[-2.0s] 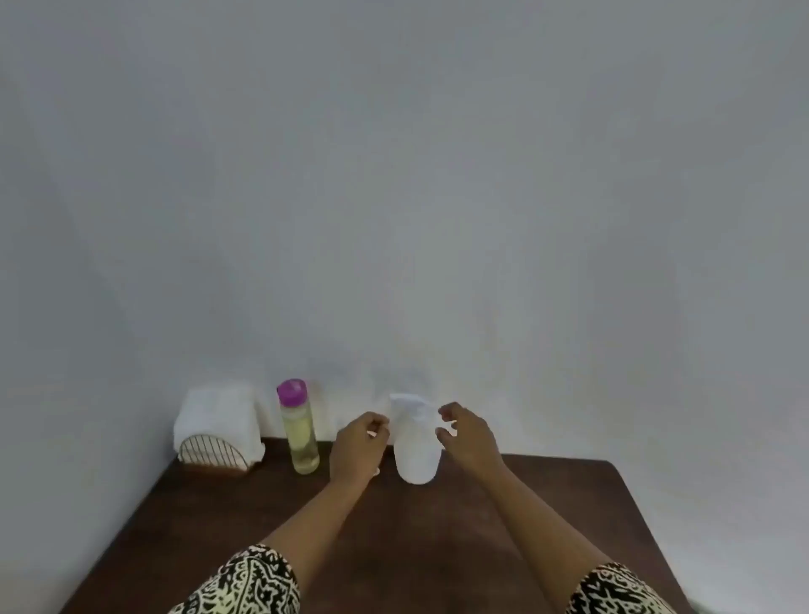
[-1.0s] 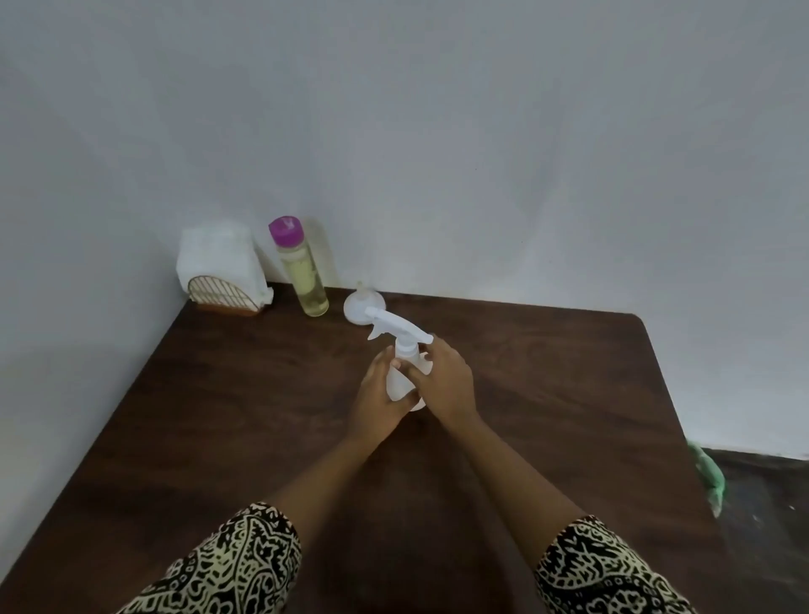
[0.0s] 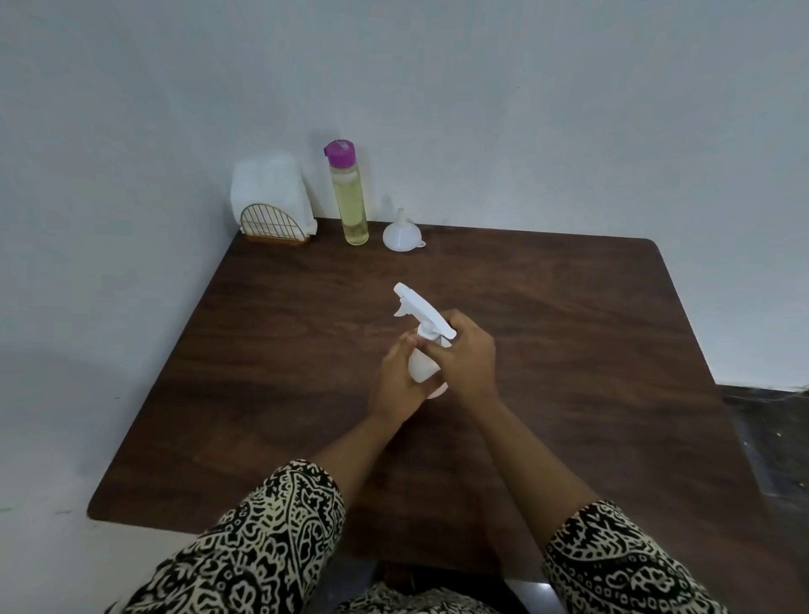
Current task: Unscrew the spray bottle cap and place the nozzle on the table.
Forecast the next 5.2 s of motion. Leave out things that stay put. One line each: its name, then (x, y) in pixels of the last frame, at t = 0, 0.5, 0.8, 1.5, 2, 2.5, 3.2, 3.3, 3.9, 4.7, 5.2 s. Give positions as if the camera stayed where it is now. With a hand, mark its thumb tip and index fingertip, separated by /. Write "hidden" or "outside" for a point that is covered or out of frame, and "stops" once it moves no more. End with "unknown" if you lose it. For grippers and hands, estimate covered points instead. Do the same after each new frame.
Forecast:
white plastic spray bottle body: (425, 368) (430, 369) (425, 368) (424, 367) (420, 367) (419, 367) (420, 367) (421, 367) (427, 368) (433, 360) (442, 369)
white trigger nozzle with tube: (425, 313) (423, 315) (420, 312) (421, 312) (420, 311) (421, 313) (420, 313) (418, 309) (417, 305) (416, 208) (406, 192)
right hand: (416, 333)/(440, 341) (421, 344)/(432, 320) (411, 338)/(433, 325) (420, 338)/(426, 325) (417, 335)/(427, 321) (414, 335)/(433, 329) (424, 341)/(425, 318) (420, 343)/(422, 315) (416, 331)/(427, 317) (413, 256)/(420, 228) (401, 236)/(411, 214)

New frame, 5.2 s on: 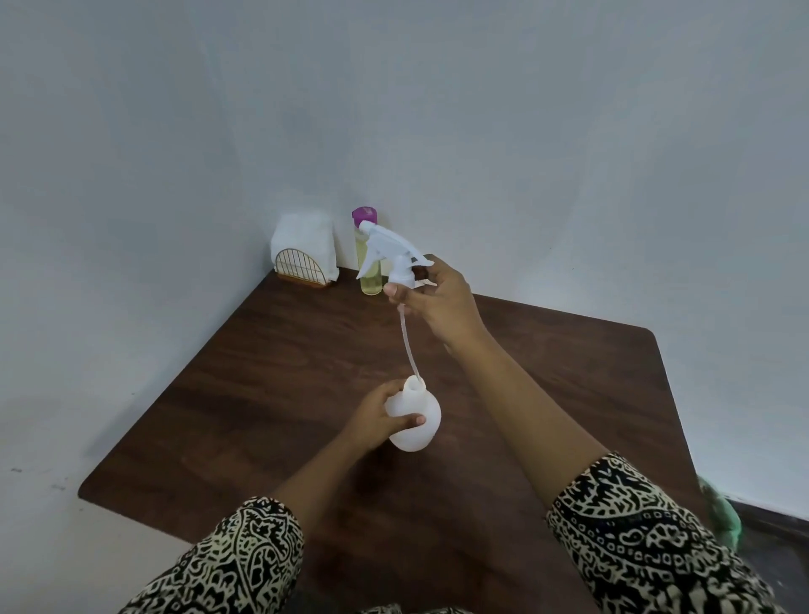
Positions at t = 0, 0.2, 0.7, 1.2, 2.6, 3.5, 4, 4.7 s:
white plastic spray bottle body: (415, 414) (414, 414) (424, 403) stops
white trigger nozzle with tube: (394, 252) (401, 240) (395, 215) (394, 194) (573, 208) (588, 427) (562, 425) (557, 433)
left hand: (430, 419)/(420, 387) (430, 421)/(418, 381) (429, 379)/(428, 363) (439, 356)/(437, 353) (468, 385)/(473, 380) (495, 576)/(499, 539) (488, 557)/(485, 551) (479, 562)/(481, 521)
right hand: (383, 286)/(397, 270) (385, 275)/(403, 259) (374, 248)/(395, 236) (375, 227)/(393, 214) (535, 241)/(534, 240) (554, 431)/(552, 424) (527, 432)/(540, 428) (519, 440)/(554, 438)

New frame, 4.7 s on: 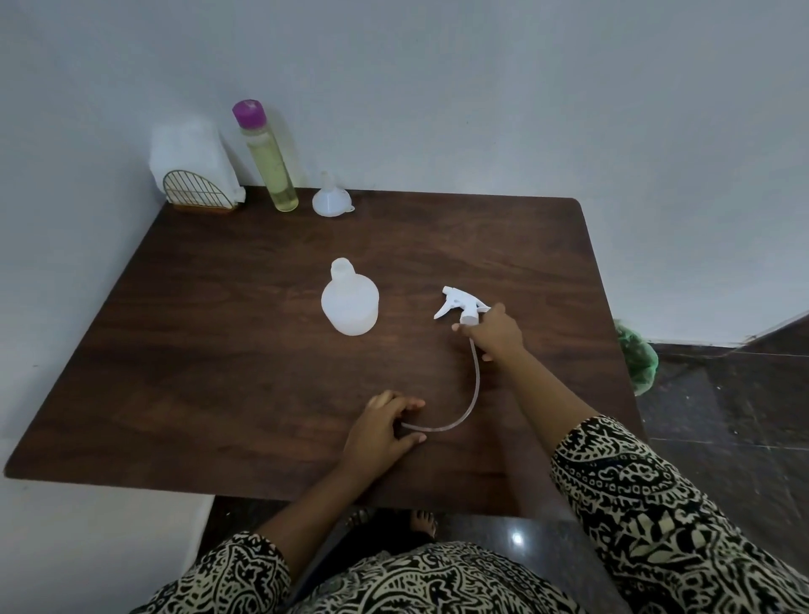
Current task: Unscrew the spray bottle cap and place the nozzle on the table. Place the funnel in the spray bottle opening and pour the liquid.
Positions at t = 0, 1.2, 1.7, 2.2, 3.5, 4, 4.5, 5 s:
white plastic spray bottle body: (350, 300) (327, 291) (320, 287) (322, 294) (326, 313) (319, 305) (322, 313) (324, 328)
white plastic funnel: (332, 200) (332, 200) (332, 200) (332, 200) (332, 200) (330, 198) (312, 179) (255, 195)
clear bottle of yellow liquid: (271, 168) (271, 168) (268, 167) (305, 196) (360, 260) stops
purple bottle cap: (249, 114) (249, 114) (251, 113) (293, 143) (379, 227) stops
left hand: (425, 437)/(423, 403) (344, 296)/(323, 273) (339, 295)/(319, 265) (339, 300)/(319, 273) (342, 322)/(319, 290) (335, 313)/(311, 283) (339, 320)/(315, 290) (206, 241)/(252, 247)
right hand: (453, 326)/(487, 317) (319, 201)/(325, 192) (244, 157)/(268, 138) (287, 193)/(301, 175) (413, 266)/(401, 229) (332, 177)/(314, 158) (327, 164)/(326, 155) (277, 214)/(285, 197)

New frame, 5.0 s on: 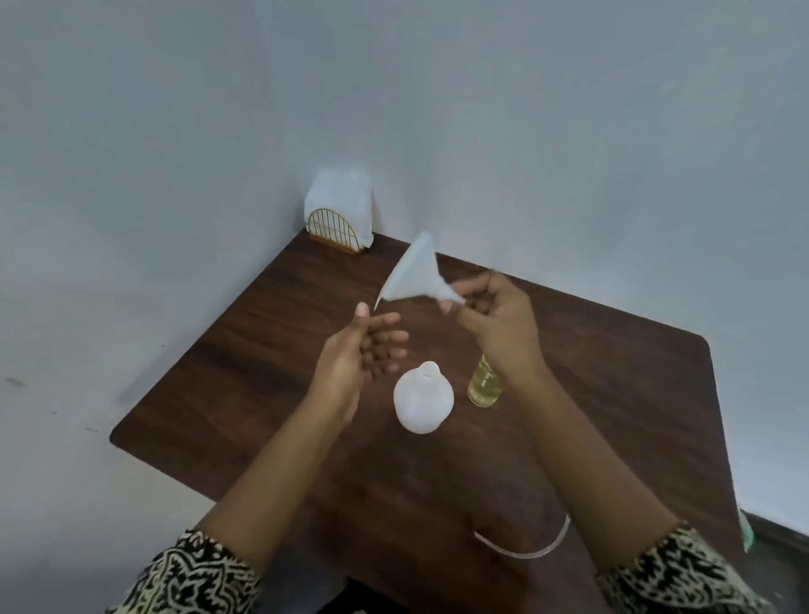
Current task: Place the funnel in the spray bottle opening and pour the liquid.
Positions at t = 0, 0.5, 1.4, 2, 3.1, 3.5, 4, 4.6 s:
white plastic funnel: (416, 275) (438, 334) (431, 353) stops
clear bottle of yellow liquid: (484, 385) (484, 385) (484, 385) (489, 374) (533, 484) (529, 490) (518, 496) (511, 483)
purple bottle cap: (515, 331) (515, 331) (515, 331) (511, 330) (553, 414) (541, 417) (549, 445) (532, 424)
left hand: (366, 307)/(398, 320) (394, 320)/(402, 320) (393, 337)/(403, 338) (388, 319)/(394, 328) (570, 465)/(552, 420) (561, 476)/(546, 441) (545, 476)/(537, 438) (540, 463)/(522, 421)
right hand: (440, 305)/(454, 294) (437, 366)/(439, 337) (436, 399)/(448, 367) (489, 342)/(517, 313) (528, 436)/(524, 399) (545, 386)/(566, 388) (545, 438)/(580, 406) (502, 427)/(567, 427)

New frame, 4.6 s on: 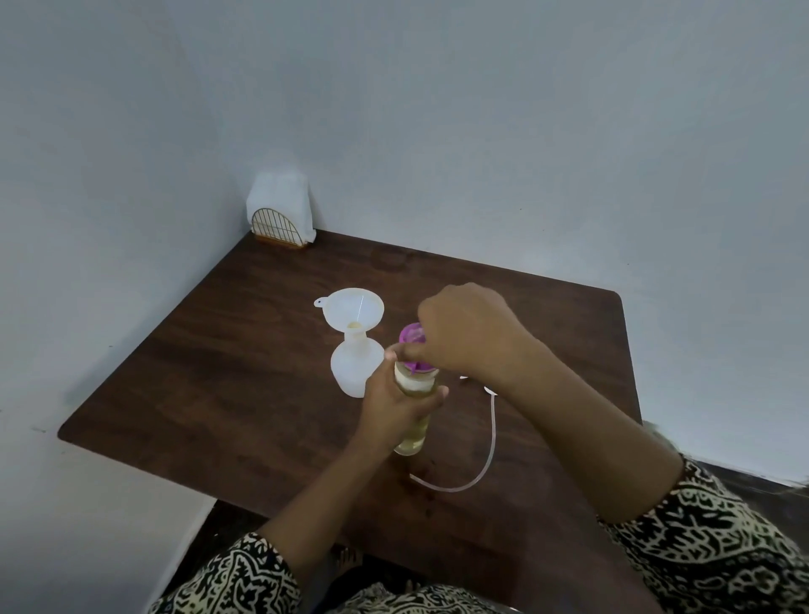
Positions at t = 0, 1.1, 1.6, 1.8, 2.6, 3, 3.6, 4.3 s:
clear bottle of yellow liquid: (413, 404) (396, 395) (383, 394) (381, 394) (396, 366) (423, 351) (425, 348) (419, 335)
purple bottle cap: (413, 342) (457, 335) (427, 374) (430, 381) stops
left hand: (443, 389)/(426, 356) (428, 402)/(410, 369) (417, 399)/(394, 368) (415, 399)/(394, 364) (433, 368)/(406, 326) (316, 301)/(313, 296) (323, 299)/(323, 299) (322, 303)/(324, 303)
right hand: (388, 346)/(443, 341) (440, 361)/(447, 326) (417, 389)/(433, 358) (420, 399)/(438, 358) (392, 398)/(391, 333) (400, 369)/(418, 315) (410, 363)/(417, 310) (414, 358)/(417, 305)

